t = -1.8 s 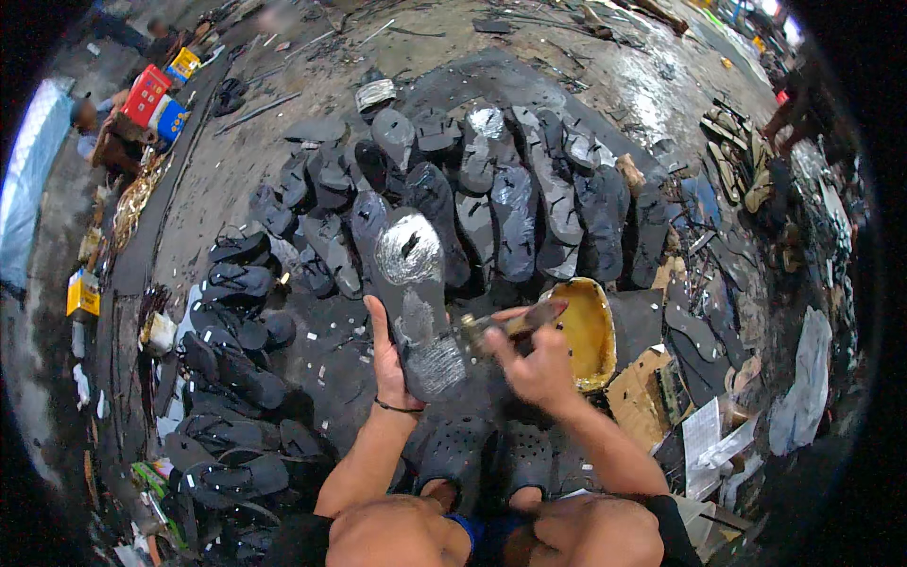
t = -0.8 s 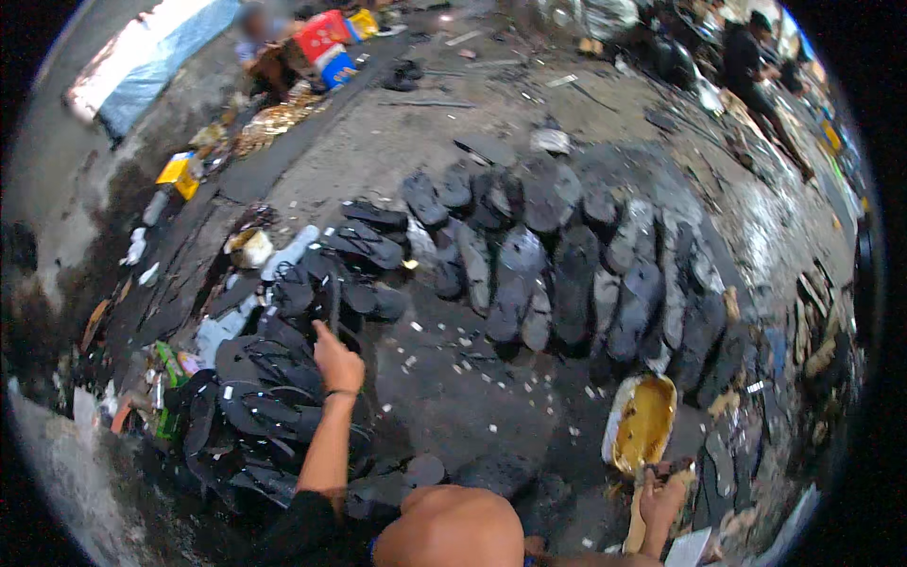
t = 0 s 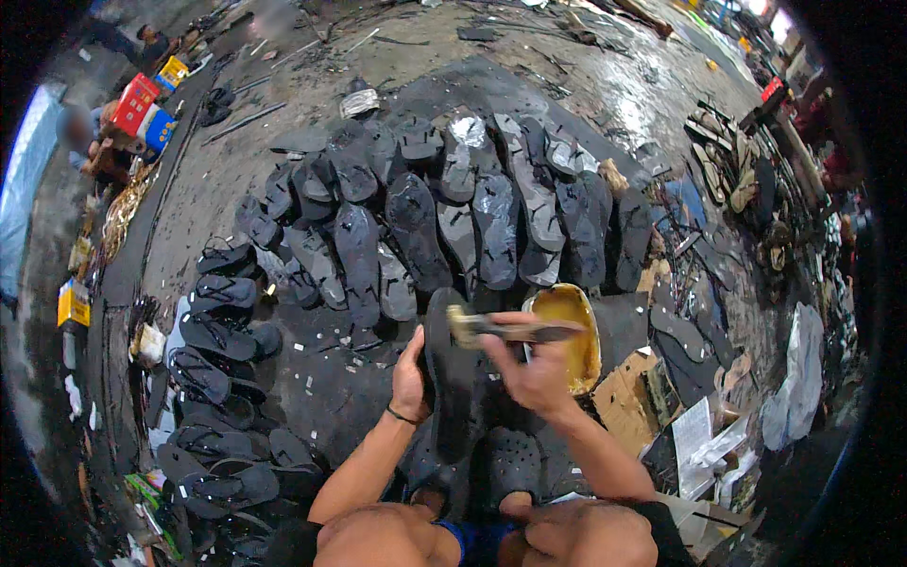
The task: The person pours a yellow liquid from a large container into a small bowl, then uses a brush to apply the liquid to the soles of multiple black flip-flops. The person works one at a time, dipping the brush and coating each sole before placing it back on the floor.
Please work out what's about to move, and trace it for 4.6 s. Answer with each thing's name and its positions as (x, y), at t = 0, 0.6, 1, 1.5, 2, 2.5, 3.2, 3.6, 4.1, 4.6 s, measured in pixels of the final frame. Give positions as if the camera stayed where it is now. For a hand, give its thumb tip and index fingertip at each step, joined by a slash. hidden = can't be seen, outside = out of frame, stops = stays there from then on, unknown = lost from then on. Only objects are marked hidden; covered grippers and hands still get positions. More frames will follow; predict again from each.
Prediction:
wooden-handled brush: (507, 329) (498, 317) (463, 375) (452, 373) (471, 365) (457, 379) (618, 379) (591, 406) (513, 326) (483, 355)
black flip-flop: (451, 371) (459, 383) (439, 390) (378, 333) (380, 320) (277, 312) (271, 305) stops
black flip-flop: hidden hidden hidden hidden hidden hidden (224, 271) (412, 404) (451, 386) (424, 380)
left hand: (425, 327)/(451, 320) (412, 346)/(441, 338) (393, 349)/(426, 350) (346, 333)/(409, 325) (338, 318)/(399, 311) (267, 317)/(294, 302) (226, 290)/(211, 265) (419, 466)/(408, 422) (410, 344)/(429, 333) (404, 362)/(433, 352)
right hand: (488, 344)/(492, 327) (472, 347)/(479, 330) (476, 364)/(474, 355) (444, 374)/(451, 362) (453, 369)/(457, 355) (443, 394)/(447, 381) (604, 394)/(614, 383) (577, 417)/(586, 409) (473, 350)/(481, 330) (462, 363)/(467, 346)

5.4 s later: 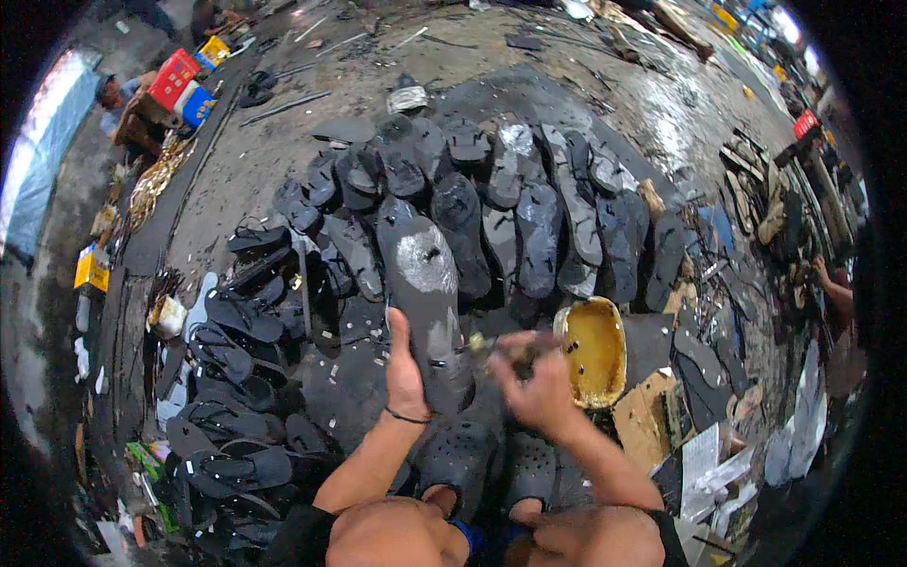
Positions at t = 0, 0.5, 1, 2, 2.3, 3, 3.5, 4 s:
wooden-handled brush: (513, 349) (522, 345) (505, 373) (620, 416) (590, 379) (533, 351) (543, 350) (538, 316)
black flip-flop: (429, 312) (432, 314) (323, 270) (332, 262) stops
black flip-flop: hidden hidden hidden (452, 405) (462, 397) (481, 388) (462, 406) (455, 311)
left hand: (383, 311)/(440, 307) (378, 309)/(445, 310) (296, 307)/(324, 298) (430, 459)/(438, 420) (484, 403)/(479, 369) (448, 342)/(474, 343) (422, 384)/(463, 389) (421, 316)/(470, 318)
right hand: (497, 357)/(503, 345) (502, 357)/(507, 349) (497, 382)/(501, 370) (595, 421)/(607, 420) (571, 389)/(574, 378) (517, 350)/(522, 336) (521, 357)/(518, 346) (496, 351)/(497, 337)

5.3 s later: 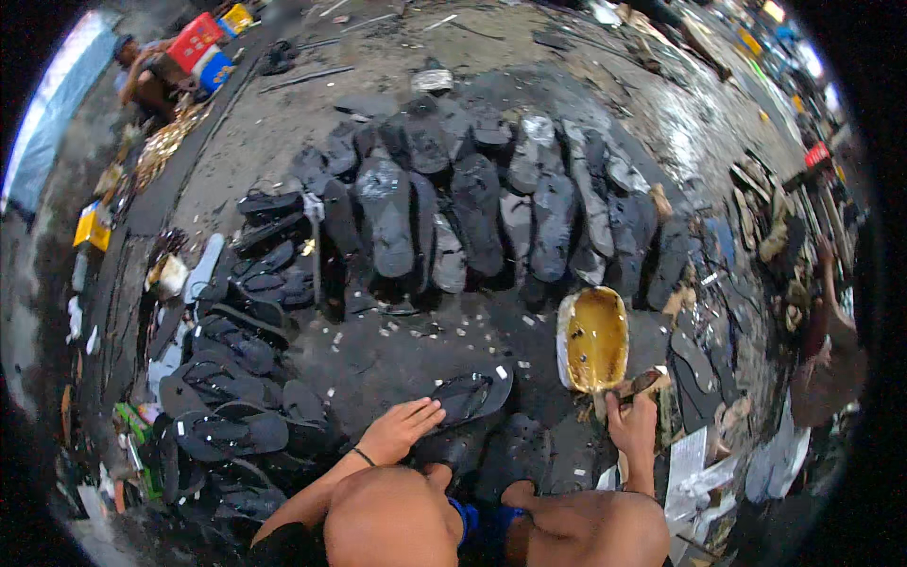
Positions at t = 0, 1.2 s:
wooden-handled brush: (624, 390) (562, 313)
black flip-flop: (461, 397) (484, 332)
left hand: (406, 429)/(435, 402) (457, 307)/(482, 307)
right hand: (617, 394)/(625, 392) (533, 327)/(537, 318)

